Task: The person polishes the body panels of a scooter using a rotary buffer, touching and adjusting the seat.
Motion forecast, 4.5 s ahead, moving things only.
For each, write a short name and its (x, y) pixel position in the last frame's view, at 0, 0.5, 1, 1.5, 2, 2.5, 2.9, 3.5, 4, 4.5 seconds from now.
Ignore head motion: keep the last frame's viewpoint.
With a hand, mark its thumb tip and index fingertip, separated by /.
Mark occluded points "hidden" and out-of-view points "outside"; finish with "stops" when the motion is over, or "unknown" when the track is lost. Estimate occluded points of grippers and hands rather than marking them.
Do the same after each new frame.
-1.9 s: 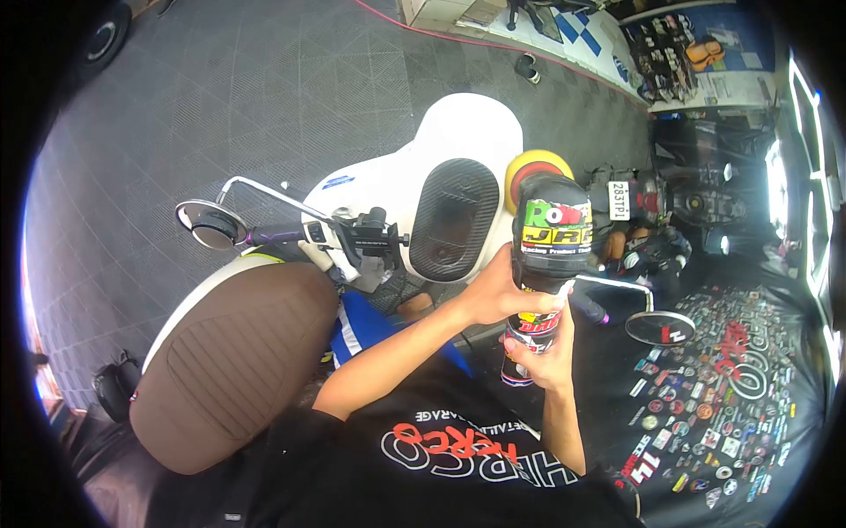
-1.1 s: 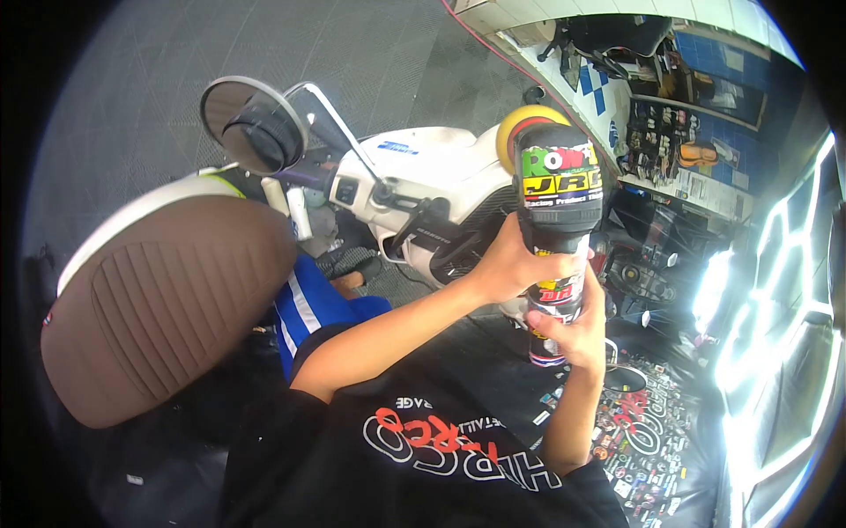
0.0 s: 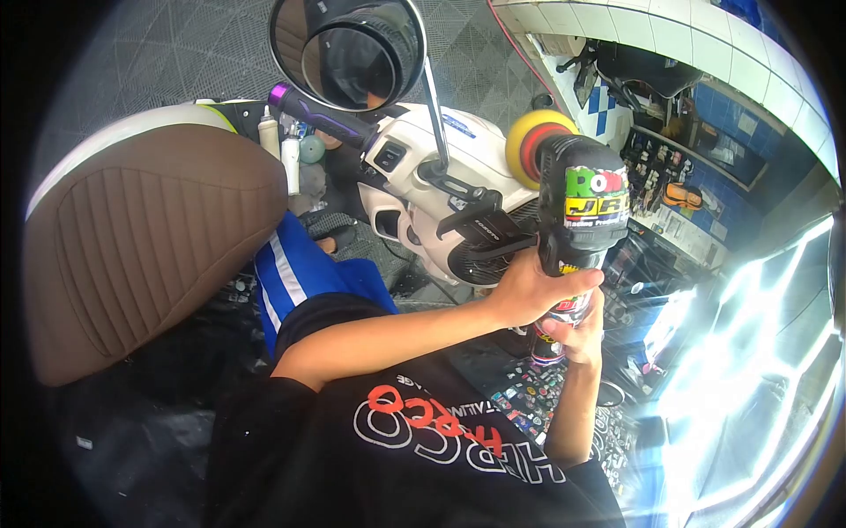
sticker-covered rotary buffer with yellow pad: (574, 240) (606, 275) (573, 321) (532, 343) (448, 337) (387, 296) (358, 269) (349, 239) (356, 299) (357, 292)
left hand: (596, 279)/(595, 257) (624, 310)/(619, 282) (582, 358)/(581, 334) (537, 387)/(548, 356) (453, 382)/(476, 350) (391, 329)/(408, 303) (354, 231)/(388, 256) (354, 174)/(384, 213) (337, 242)/(386, 290) (338, 239)/(385, 281)
right hand: (544, 323)/(554, 274) (569, 335)/(570, 302) (529, 373)/(535, 344) (502, 401)/(513, 364) (446, 391)/(462, 354) (377, 364)/(404, 332) (345, 328)/(347, 311) (336, 254)/(334, 258) (339, 365)/(345, 327) (342, 354)/(348, 318)

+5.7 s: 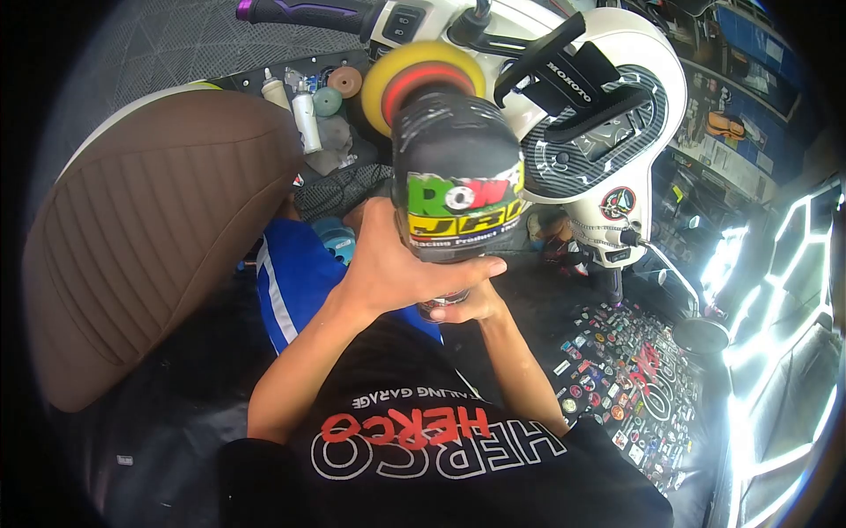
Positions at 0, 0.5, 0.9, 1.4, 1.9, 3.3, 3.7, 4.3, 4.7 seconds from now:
sticker-covered rotary buffer with yellow pad: (449, 191) (489, 191) (441, 166) (378, 126) (365, 115) (422, 404) (357, 499) (378, 510) (325, 459)
left hand: (492, 265)/(477, 215) (505, 275)/(500, 219) (487, 251)/(464, 187) (445, 220)/(423, 131) (437, 215)/(431, 129) (508, 480)/(522, 425) outside outside (406, 491)/(380, 424)
right hand: (434, 316)/(416, 265) (439, 314)/(428, 266) (431, 309)/(408, 223) (375, 312)/(366, 231) (373, 319)/(366, 235) (488, 411)/(412, 375) (469, 438)/(385, 401) (472, 458)/(391, 406) (433, 451)/(393, 434)

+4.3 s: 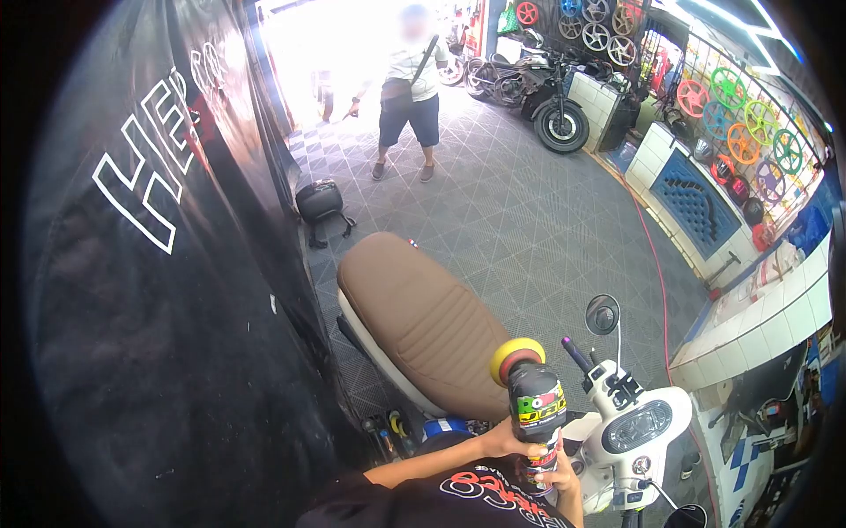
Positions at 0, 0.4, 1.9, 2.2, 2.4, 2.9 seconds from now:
sticker-covered rotary buffer with yellow pad: (535, 412) (523, 407) (488, 347) (488, 349) (492, 353) (519, 407)
left hand: (545, 451)/(559, 430) (525, 439)/(537, 423) (364, 309)/(344, 316) (363, 313)/(345, 322) (356, 343)/(341, 353) (468, 443)/(464, 453)
right hand: (536, 479)/(538, 430) (520, 470)/(520, 446) (468, 380)/(483, 371) (469, 383)/(485, 375) (481, 393)/(489, 385) (515, 457)/(512, 440)

